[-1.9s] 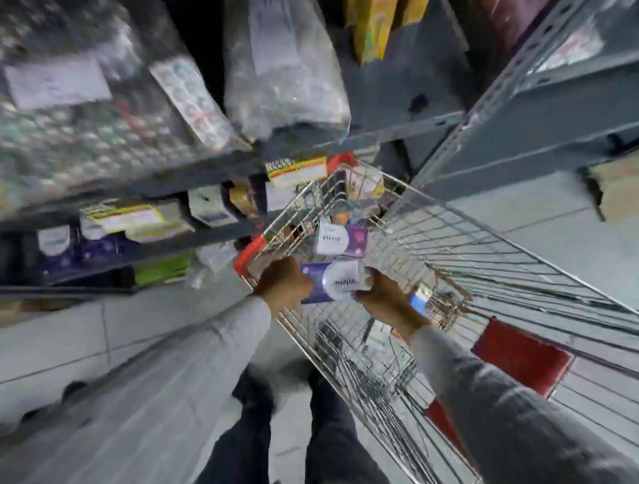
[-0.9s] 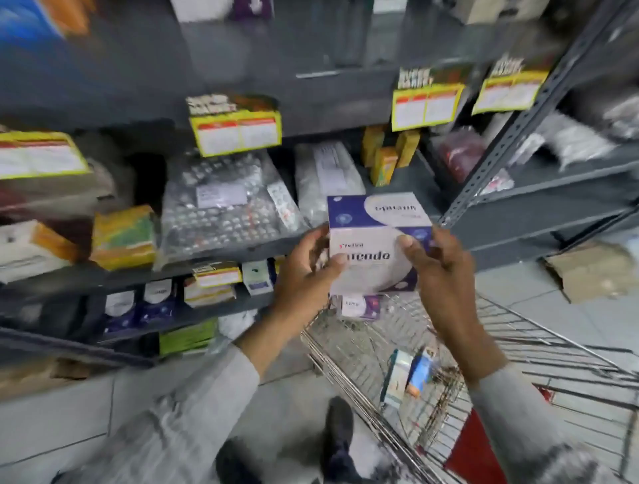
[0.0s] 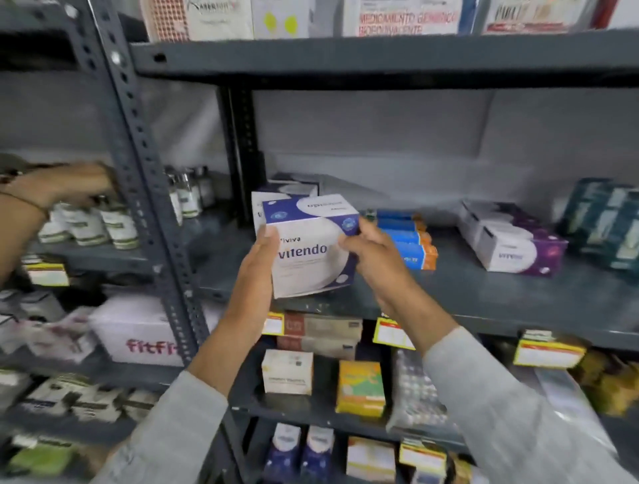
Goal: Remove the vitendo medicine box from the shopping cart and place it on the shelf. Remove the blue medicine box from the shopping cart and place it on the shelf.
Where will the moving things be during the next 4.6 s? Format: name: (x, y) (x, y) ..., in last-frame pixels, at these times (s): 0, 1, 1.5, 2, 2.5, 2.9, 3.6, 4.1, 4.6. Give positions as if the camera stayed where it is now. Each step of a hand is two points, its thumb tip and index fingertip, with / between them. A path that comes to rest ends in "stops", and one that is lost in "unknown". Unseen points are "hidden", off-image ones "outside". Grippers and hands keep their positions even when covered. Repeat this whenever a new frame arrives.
white and navy Vitendo box: (310, 245) (261, 240) stops
blue and orange Vivalyn box: outside outside outside outside outside outside outside (489, 282) (397, 276)
left hand: (277, 228)/(300, 225) (463, 385)/(460, 358) outside outside outside outside outside/(595, 437) (374, 294)/(358, 269) (367, 297)/(350, 275)
right hand: (338, 249)/(329, 225) (535, 386)/(526, 361) outside outside outside outside outside (529, 305)/(507, 267) (424, 280)/(408, 256)

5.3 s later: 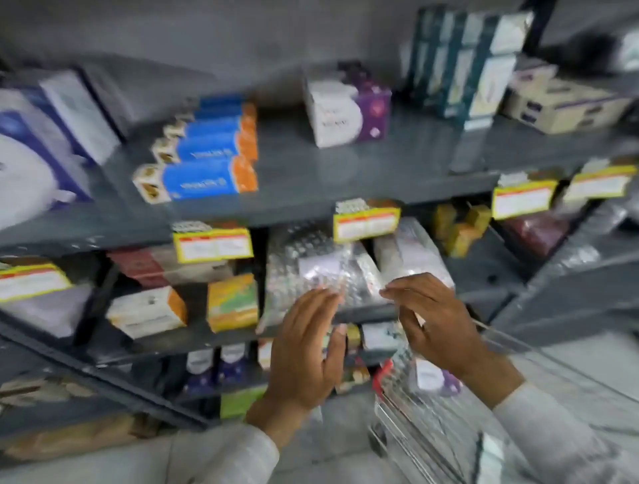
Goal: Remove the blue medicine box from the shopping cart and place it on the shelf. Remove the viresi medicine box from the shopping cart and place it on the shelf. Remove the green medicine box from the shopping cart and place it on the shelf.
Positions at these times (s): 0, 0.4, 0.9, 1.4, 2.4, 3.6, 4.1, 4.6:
white and purple Viresi box: (435, 377) (435, 377) (435, 377) (434, 377) (529, 198) (378, 141) stops
left hand: (339, 325)/(339, 294) (450, 422)/(437, 396) (448, 434)/(437, 403) (451, 428)/(441, 396) (394, 190)/(396, 162) (449, 370)/(456, 343) (464, 443)/(458, 438) (455, 447)/(449, 443)
right hand: (407, 305)/(386, 295) (513, 443)/(506, 424) outside (450, 392)/(449, 361) (561, 234)/(575, 168) (488, 341)/(476, 325) outside (478, 472)/(495, 468)

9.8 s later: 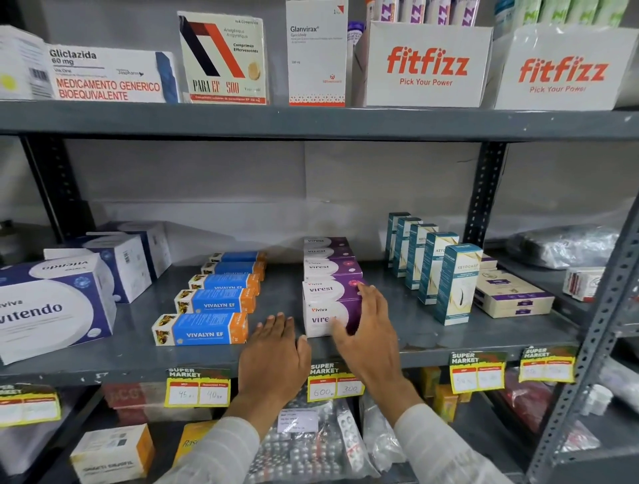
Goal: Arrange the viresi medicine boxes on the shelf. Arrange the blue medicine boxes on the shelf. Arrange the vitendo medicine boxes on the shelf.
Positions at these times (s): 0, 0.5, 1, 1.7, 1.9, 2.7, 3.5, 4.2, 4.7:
white and navy Vitendo box: (52, 307) (52, 307) (52, 307) (52, 307) (52, 307) (52, 307) (52, 307) (40, 300) (43, 300)
blue and orange Vivalyn box: (200, 328) (200, 328) (200, 328) (200, 328) (200, 328) (196, 326) (195, 325) (172, 328) (172, 328)
left hand: (301, 336)/(286, 327) (302, 336)/(287, 322) (302, 336)/(287, 320) (287, 327)/(282, 305) (185, 337)/(190, 313) (121, 358)/(131, 343) (120, 357)/(131, 340) outside outside/(0, 295)
right hand: (333, 316)/(362, 283) (320, 315)/(348, 286) (336, 314)/(352, 285) (336, 305)/(355, 271) (301, 300)/(301, 289) (224, 332)/(231, 311) (220, 328)/(230, 302) (45, 287)/(56, 290) (43, 297)/(48, 296)

